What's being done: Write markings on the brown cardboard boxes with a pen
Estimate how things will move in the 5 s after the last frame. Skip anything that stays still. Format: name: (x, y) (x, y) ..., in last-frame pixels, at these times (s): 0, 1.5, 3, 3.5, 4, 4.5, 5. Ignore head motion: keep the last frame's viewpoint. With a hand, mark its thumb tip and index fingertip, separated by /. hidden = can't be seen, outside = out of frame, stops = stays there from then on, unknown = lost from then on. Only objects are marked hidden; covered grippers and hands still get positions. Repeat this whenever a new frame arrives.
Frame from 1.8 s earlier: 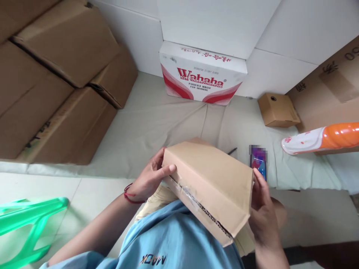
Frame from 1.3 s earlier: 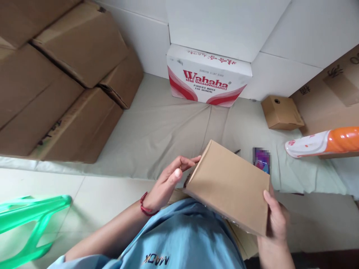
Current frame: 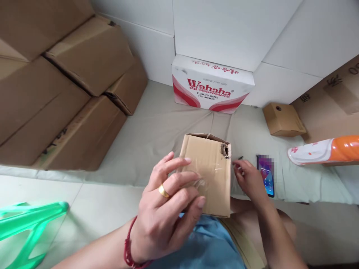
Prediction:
taped brown cardboard box: (206, 176) (199, 161) (198, 161) (200, 161) (211, 161) (214, 168) (215, 167)
black and clear pen: (239, 159) (246, 134) (254, 133) (294, 152) (248, 164) stops
black smartphone: (266, 176) (266, 176) (266, 176) (266, 176) (264, 168) (264, 173) (265, 175)
left hand: (195, 199)/(201, 202) (230, 206)/(236, 183) (229, 205)/(235, 183) (226, 206)/(235, 184) (248, 219)/(252, 201) (196, 215)/(190, 137) (209, 202)/(193, 153)
right hand: (236, 169)/(231, 164) (230, 142)/(231, 149) (235, 138)/(233, 145) (274, 143)/(273, 136) (255, 173)/(270, 164) (254, 179)/(272, 181) (256, 183)/(270, 182)

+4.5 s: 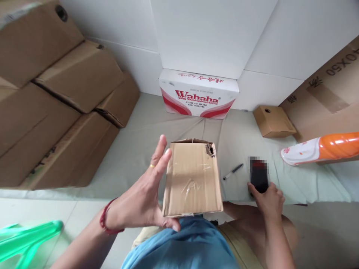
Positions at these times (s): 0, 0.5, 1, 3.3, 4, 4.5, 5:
taped brown cardboard box: (193, 178) (201, 176) (211, 175) (213, 181) (123, 112) (134, 102) (134, 102)
black smartphone: (259, 176) (260, 178) (271, 184) (263, 184) stops
left hand: (182, 227)/(170, 148) (198, 212)/(179, 162) (204, 205)/(187, 172) (183, 205)/(188, 173) (129, 137)/(100, 119) (154, 130)/(133, 109) (139, 178)/(139, 179)
right hand: (250, 183)/(268, 184) (252, 187)/(266, 185) (256, 202)/(275, 173) unknown

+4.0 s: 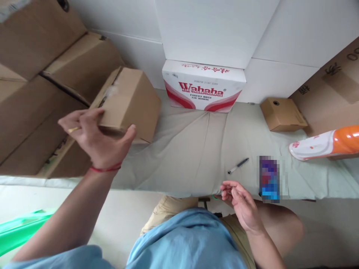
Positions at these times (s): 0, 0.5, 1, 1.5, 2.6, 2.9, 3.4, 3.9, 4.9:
taped brown cardboard box: (127, 105) (137, 95) stops
small brown box with round black mark: (282, 114) (282, 114) (274, 113) (274, 116) (201, 161) (204, 162) (209, 155) (200, 158) (235, 174)
left hand: (134, 129)/(104, 111) (158, 123)/(136, 101) (145, 170)/(145, 171) (145, 170)/(146, 171) (147, 170)/(148, 170) (148, 170)/(151, 170) (190, 179)/(190, 162) (183, 167)/(178, 158) (195, 198)/(196, 163)
right hand: (233, 188)/(223, 185) (259, 165)/(256, 162) (268, 107)/(277, 104) (264, 110)/(274, 108) (223, 180)/(209, 174) (239, 181)/(235, 175) (220, 180)/(220, 184) (219, 186)/(217, 179) (249, 199)/(248, 200)

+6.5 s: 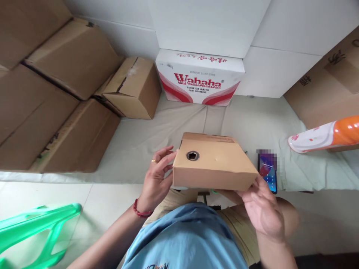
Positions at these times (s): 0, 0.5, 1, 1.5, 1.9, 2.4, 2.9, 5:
small brown box with round black mark: (214, 161) (202, 152) stops
black and clear pen: (238, 157) (238, 157) (237, 151) (211, 158) (198, 168) hidden hidden hidden
left hand: (181, 170)/(181, 156) (177, 166)/(172, 158) (189, 179)/(187, 153) (196, 177)/(192, 161) (195, 178)/(193, 163) (196, 175)/(192, 161) (197, 174)/(190, 158) (163, 166)/(166, 161)
right hand: (255, 190)/(254, 171) (238, 171)/(234, 168) (246, 153)/(246, 152) (202, 160)/(201, 157) (209, 156)/(205, 158) (234, 169)/(232, 173) unknown

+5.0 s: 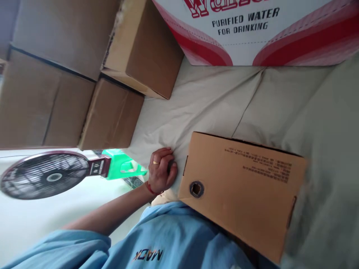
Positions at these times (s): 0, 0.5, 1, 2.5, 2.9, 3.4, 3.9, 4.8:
black and clear pen: hidden hidden (304, 267) (214, 241) (217, 236) (227, 240) (230, 250) outside
left hand: (173, 163)/(176, 159) (176, 162)/(178, 160) (177, 163)/(180, 162) (198, 210)/(193, 170) (199, 210)/(194, 168) (201, 207)/(200, 168) (201, 206)/(199, 168) (204, 208)/(197, 167)

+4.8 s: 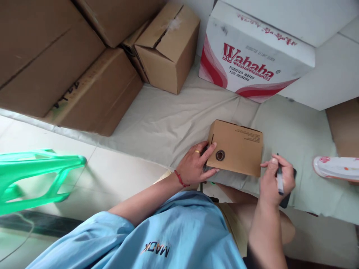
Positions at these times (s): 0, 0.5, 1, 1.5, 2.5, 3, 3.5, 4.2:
small brown box with round black mark: (235, 148) (235, 148) (235, 148) (235, 148) (235, 148) (235, 148) (236, 150) (146, 109)
black and clear pen: (279, 174) (264, 168) stops
black smartphone: (288, 191) (284, 179) (281, 194) (235, 178) (255, 176) (289, 190) (296, 192) (296, 192)
left hand: (218, 172)/(216, 143) (215, 167)/(216, 142) (218, 170)/(216, 143) (216, 168)/(216, 143) (216, 169)/(216, 143) (217, 170)/(216, 143) (216, 144)/(212, 139) (146, 125)/(116, 112)
right hand: (267, 161)/(267, 155) (268, 178)/(295, 185) (269, 193)/(282, 196) (219, 186)/(243, 174) (237, 182)/(261, 172) (277, 190)/(295, 194) (261, 166)/(260, 159) (238, 173)/(231, 171)

